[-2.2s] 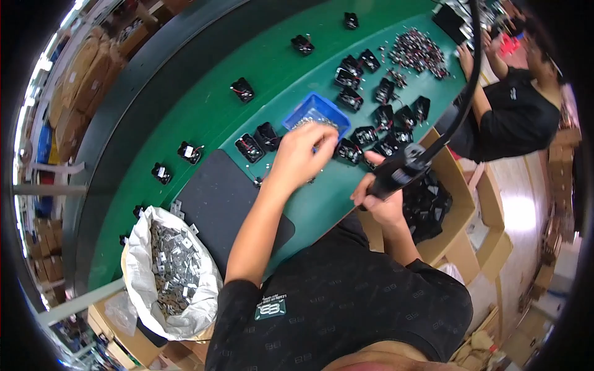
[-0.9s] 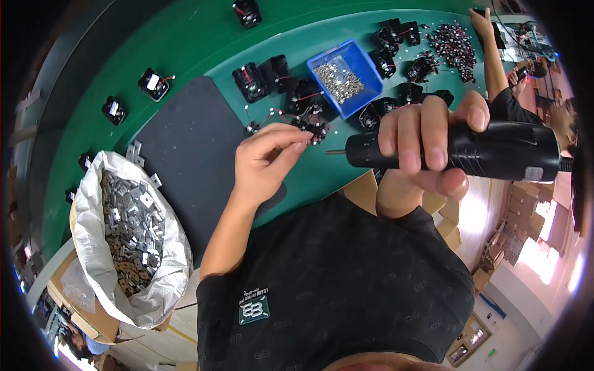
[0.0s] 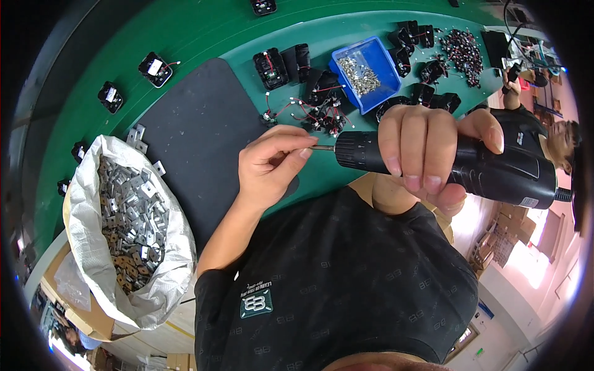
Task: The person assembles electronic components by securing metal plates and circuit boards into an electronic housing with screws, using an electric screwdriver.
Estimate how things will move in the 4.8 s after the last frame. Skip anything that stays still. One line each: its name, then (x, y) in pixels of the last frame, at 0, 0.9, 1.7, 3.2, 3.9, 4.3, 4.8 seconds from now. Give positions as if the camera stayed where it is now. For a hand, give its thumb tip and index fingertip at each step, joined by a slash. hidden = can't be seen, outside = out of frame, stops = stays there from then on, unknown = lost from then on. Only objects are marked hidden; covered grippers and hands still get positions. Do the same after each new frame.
black electric screwdriver: (447, 162) (434, 145) (452, 140) (448, 129) (306, 116) (293, 126) (298, 109)
black electronic housing: (264, 6) (264, 6) (264, 6) (222, 51) (227, 134) (224, 133) (220, 137)
square metal plate: (160, 168) (157, 167) (219, 145) hidden (211, 130) (207, 130) (210, 134)
small silver screw: (310, 147) (312, 150) (350, 133) (353, 119) hidden hidden hidden
left hand: (306, 151)/(311, 142) (213, 169)/(178, 151) (219, 157)/(206, 148) (210, 61)/(205, 48) (252, 150)/(224, 110) stops
right hand: (461, 216)/(510, 145) (436, 180)/(457, 121) (437, 177)/(455, 126) (422, 167)/(443, 110) (261, 133)/(290, 84) (249, 138)/(270, 103) (251, 128)/(271, 90)

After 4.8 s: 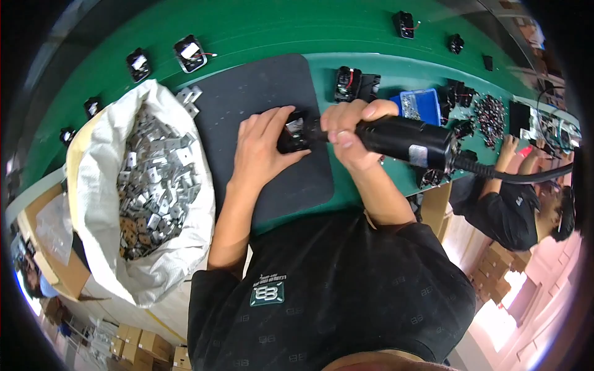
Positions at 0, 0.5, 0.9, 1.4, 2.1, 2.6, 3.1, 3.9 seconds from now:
black electric screwdriver: (382, 135) (444, 176) (403, 185) (396, 189) (395, 184) (393, 176) (391, 178) (392, 168)
black electronic housing: (295, 133) (308, 24) (319, 35) stops
square metal plate: (295, 127) (309, 21) (316, 31) stops
bunch of square metal plates: hidden hidden hidden hidden hidden hidden (229, 157) (290, 153)
left hand: (299, 150)/(291, 108) (291, 45)/(272, 8) (226, 89)/(188, 72) (270, 125)/(232, 101) (278, 146)/(247, 118) (151, 175)/(116, 187) (211, 139)/(177, 139) (190, 144)/(166, 133)
right hand: (333, 136)/(367, 112) (421, 177)/(450, 149) (364, 190)/(386, 167) (356, 197)/(375, 173) (362, 196)/(377, 169) (359, 192)/(373, 163) (360, 195)/(371, 163) (361, 185)/(371, 155)

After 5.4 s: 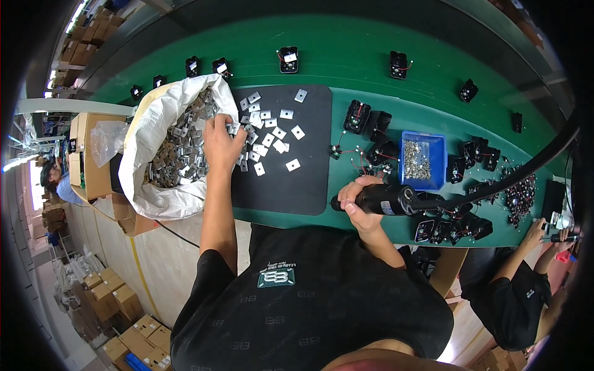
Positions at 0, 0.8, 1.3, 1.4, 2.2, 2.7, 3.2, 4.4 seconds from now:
black electric screwdriver: (377, 199) (426, 211) (477, 206) (476, 185) (477, 205) (458, 230) (453, 231) (421, 227)
black electronic housing: (398, 65) (398, 65) (387, 64) (370, 62) (325, 131) stops
square metal plate: hidden hidden hidden hidden hidden (296, 139) (309, 137) (312, 140)
small silver screw: hidden hidden hidden hidden hidden (395, 173) (394, 176) (347, 176)
left hand: (240, 130)/(228, 122) (320, 101)/(322, 82) (380, 77)/(382, 48) (365, 77)/(366, 46) (311, 157)/(314, 112) (297, 147)/(295, 134) (302, 141)/(300, 134) (327, 197)/(333, 169)
right hand: (343, 208)/(358, 179) (393, 209)/(417, 183) (467, 179)/(492, 180) (462, 157)/(485, 161) (477, 188)/(503, 188) (457, 219)/(492, 209) (451, 229)/(487, 215) (410, 249)/(457, 220)

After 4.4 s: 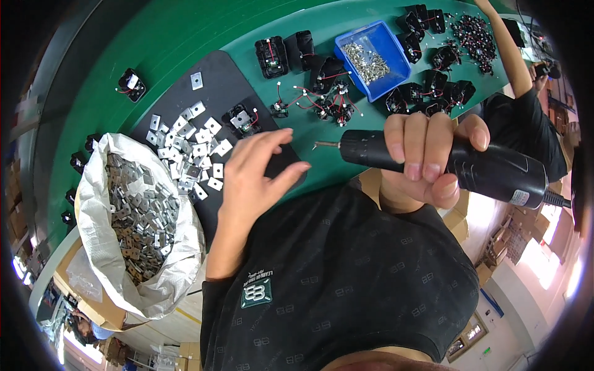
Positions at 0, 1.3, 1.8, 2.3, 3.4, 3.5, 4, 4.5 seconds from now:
black electric screwdriver: (445, 160) (328, 122) (304, 114) (297, 129) (425, 35) (435, 45) (459, 65) (467, 84)
black electronic housing: (241, 122) (243, 127) (247, 126) (247, 125) (176, 35) stops
black electronic housing: (272, 57) (272, 57) (272, 57) (272, 57) (272, 57) (272, 57) (272, 57) (259, 66)
square metal plate: (240, 120) (240, 121) hidden hidden (176, 33) stops
left hand: (300, 164)/(285, 133) (260, 147)/(234, 101) (261, 141)/(243, 101) (260, 139)/(243, 100) (193, 39)/(166, 20) (188, 49)/(164, 38) (264, 64)/(252, 20) (268, 89)/(243, 48)
right hand: (446, 192)/(484, 132) (282, 137)/(308, 84) (261, 124)/(281, 86) (247, 138)/(262, 113) (388, 21)/(411, 11) (400, 24)/(425, 16) (431, 42)/(455, 33) (447, 62)/(470, 47)

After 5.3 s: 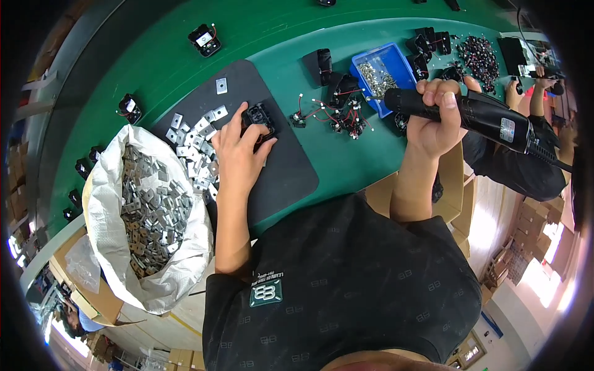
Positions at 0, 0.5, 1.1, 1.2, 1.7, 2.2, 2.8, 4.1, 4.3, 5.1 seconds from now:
black electric screwdriver: (459, 109) (463, 111) (467, 120) (463, 120) (455, 132) (443, 165) (426, 182) (383, 154) (354, 121) (315, 117)
square metal plate: hidden hidden (238, 116) (248, 122) (259, 118) (257, 116) (257, 116) (252, 118) (256, 115) (242, 72)
small silver screw: hidden hidden hidden (376, 99) (357, 117) (324, 147) (304, 156) (267, 140) hidden hidden
left hand: (270, 145)/(261, 135) (217, 88)/(204, 88) (238, 119)/(231, 114) (247, 124)/(240, 117) (256, 119)/(248, 105) (290, 152)/(282, 128) (308, 157)/(305, 147) (273, 145)/(253, 96) (273, 141)/(260, 96) (272, 136)/(260, 96)
right hand: (447, 98)/(468, 75) (451, 105)/(474, 80) (453, 110)/(479, 86) (451, 111)/(476, 86) (436, 128)/(464, 96) (437, 191)/(471, 141) (418, 213)/(456, 167) (359, 172)/(394, 131) (312, 132)/(341, 90) (269, 126)/(285, 103)

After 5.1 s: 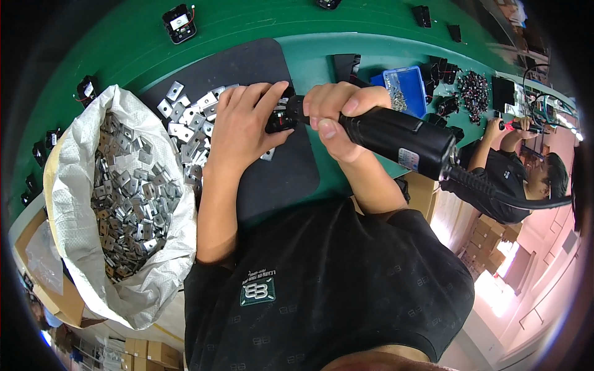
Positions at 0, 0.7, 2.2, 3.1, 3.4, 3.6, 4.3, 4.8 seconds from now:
black electric screwdriver: (373, 129) (476, 151) (473, 155) (466, 180) (461, 184) (461, 190) (460, 216) (460, 211)
black electronic housing: (281, 113) (272, 21) (287, 25) stops
black electronic housing: (346, 69) (346, 69) (346, 69) (346, 69) (279, 116) (280, 120) (301, 122) (301, 122)
square metal plate: (278, 53) (273, 16) (285, 21) stops
square metal plate: (268, 154) (268, 154) (271, 150) (284, 117) (278, 112) (280, 114) (300, 119) (300, 119)
left hand: (282, 129)/(286, 84) (260, 39)/outside (266, 159)/(258, 135) (279, 121)/(272, 117) (274, 113)/(267, 97) (276, 115)/(272, 95) (334, 171)/(344, 156) (327, 167)/(349, 145)
right hand: (313, 124)/(349, 107) (464, 129)/(485, 123) (472, 142)/(491, 131) (453, 177)/(485, 159) (443, 188)/(476, 167) (441, 200)/(475, 174) (448, 242)/(480, 218) (451, 234)/(479, 208)

